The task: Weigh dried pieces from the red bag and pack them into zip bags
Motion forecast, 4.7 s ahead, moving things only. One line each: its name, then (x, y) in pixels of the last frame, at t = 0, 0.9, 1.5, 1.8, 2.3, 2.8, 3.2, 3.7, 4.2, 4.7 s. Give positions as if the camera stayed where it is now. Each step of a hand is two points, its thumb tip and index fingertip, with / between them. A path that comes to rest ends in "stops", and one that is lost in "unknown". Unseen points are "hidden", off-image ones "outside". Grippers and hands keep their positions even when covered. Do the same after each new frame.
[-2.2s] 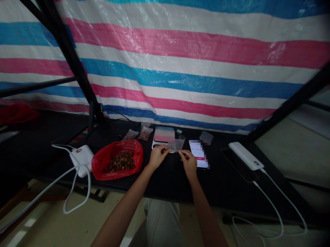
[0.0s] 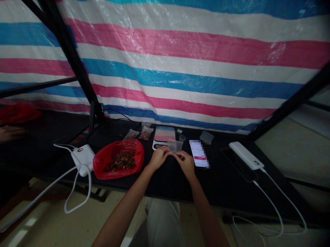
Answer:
small clear zip bag: (175, 146) (176, 146) (176, 146) (177, 146) (193, 139) (208, 139) stops
small clear zip bag: (146, 133) (146, 133) (146, 133) (146, 133) (146, 133) (146, 133) (146, 133) (145, 131) (160, 138) (177, 145)
left hand: (171, 152)/(172, 153) (172, 154)/(172, 155) (172, 152)/(172, 154) (171, 150)/(170, 151) (164, 144)/(167, 148) (158, 142)/(160, 143) (153, 141)/(155, 140) (143, 142)/(141, 141) (154, 139)/(154, 138) (172, 150)/(171, 152)
right hand: (175, 155)/(174, 155) (174, 156)/(174, 156) (176, 153)/(176, 154) (180, 152)/(177, 152) (200, 144)/(204, 143) (215, 140)/(219, 141) (203, 134)/(206, 135) (145, 139)/(143, 134) (165, 135)/(164, 135) (182, 142)/(180, 141)

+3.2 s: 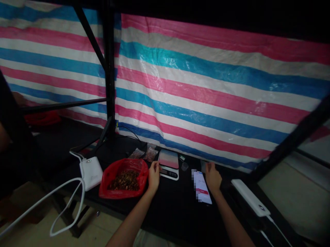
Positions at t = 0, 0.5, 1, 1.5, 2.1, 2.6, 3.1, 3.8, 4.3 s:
small clear zip bag: (151, 154) (150, 152) (164, 161) (180, 171) (169, 176) (171, 176) (170, 175) (170, 178) (154, 171)
left hand: (159, 163)/(160, 163) (149, 163)/(147, 162) (160, 161)/(160, 160) (176, 176)/(174, 177) (174, 178)/(171, 182) (175, 175)/(174, 181) (172, 175)/(170, 179) (167, 177)/(169, 178) (146, 166)/(149, 166)
right hand: (206, 164)/(208, 165) (150, 160)/(149, 155) (171, 160)/(170, 159) (185, 169)/(184, 168) (172, 174)/(170, 179) (175, 172)/(174, 179) (172, 172)/(173, 179) (173, 178)/(173, 188) (161, 171)/(157, 169)

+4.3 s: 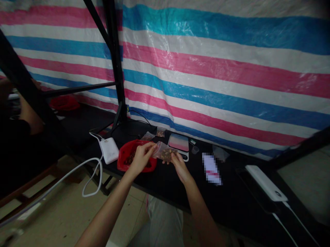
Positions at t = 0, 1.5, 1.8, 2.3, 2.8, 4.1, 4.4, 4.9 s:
small clear zip bag: (164, 152) (141, 152) (140, 151) (139, 153) (138, 152) (178, 154) (185, 155) (183, 157)
left hand: (156, 147)/(159, 147) (137, 151)/(136, 150) (134, 150)/(134, 150) (136, 149)/(139, 148) (132, 144)/(135, 144) (176, 157)/(175, 151) (181, 154)/(182, 153) (177, 155)/(179, 156)
right hand: (171, 152)/(167, 150) (146, 146)/(143, 144) (148, 142)/(145, 143) (145, 145)/(143, 144) (146, 144)/(144, 144) (182, 155)/(181, 155) (190, 157)/(188, 156) (188, 159)/(186, 161)

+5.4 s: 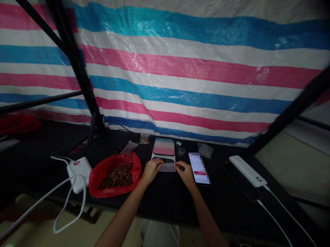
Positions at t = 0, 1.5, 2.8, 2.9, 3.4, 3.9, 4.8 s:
small clear zip bag: (168, 167) (168, 172) (170, 171) (173, 169) (168, 172) (206, 150) (204, 150)
left hand: (162, 164)/(165, 165) (165, 167)/(167, 167) (167, 166)/(170, 167) (166, 165)/(169, 165) (166, 165)/(168, 167) (156, 152)/(160, 157) (138, 149)/(143, 153)
right hand: (175, 165)/(174, 166) (174, 168)/(172, 167) (174, 167)/(172, 167) (175, 166)/(173, 166) (174, 165)/(171, 167) (212, 148)/(215, 151) (148, 143)/(146, 138)

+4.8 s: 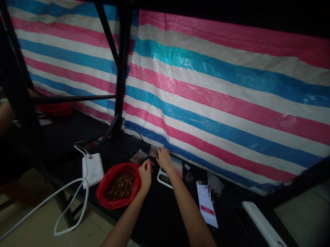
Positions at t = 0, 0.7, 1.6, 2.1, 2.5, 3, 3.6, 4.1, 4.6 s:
small clear zip bag: (154, 152) (176, 169) (177, 187) (169, 188) (166, 188) (167, 189) (168, 193) (162, 194) (140, 176)
left hand: (151, 161)/(154, 167) (165, 172)/(167, 175) (174, 193)/(173, 192) (166, 187)/(163, 191) (169, 196)/(170, 198) (169, 195)/(170, 197) (168, 196)/(166, 193) (157, 185)/(162, 186) (130, 170)/(138, 169)
right hand: (159, 158)/(158, 152) (180, 169)/(177, 166) (186, 182)/(180, 182) (174, 193)/(172, 193) (170, 194)/(170, 197) (171, 195)/(170, 196) (171, 199)/(171, 206) (177, 202)/(176, 194) (149, 178)/(149, 172)

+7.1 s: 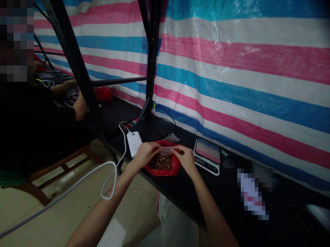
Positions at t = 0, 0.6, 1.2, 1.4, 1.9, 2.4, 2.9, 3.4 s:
small clear zip bag: (166, 151) (169, 158) (171, 161) (162, 160) (163, 150) (164, 148) (164, 148) (172, 159)
left hand: (161, 150)/(162, 149) (161, 151)/(164, 150) (165, 150)/(168, 151) (156, 149)/(159, 151) (159, 149)/(160, 149) (155, 146)/(155, 146) (158, 147)/(157, 147) (163, 152)/(165, 153)
right hand: (172, 150)/(171, 149) (176, 153)/(173, 152) (178, 154)/(174, 153) (170, 151)/(166, 152) (169, 150)/(167, 151) (170, 149)/(169, 150) (169, 149)/(170, 151) (178, 155)/(174, 155)

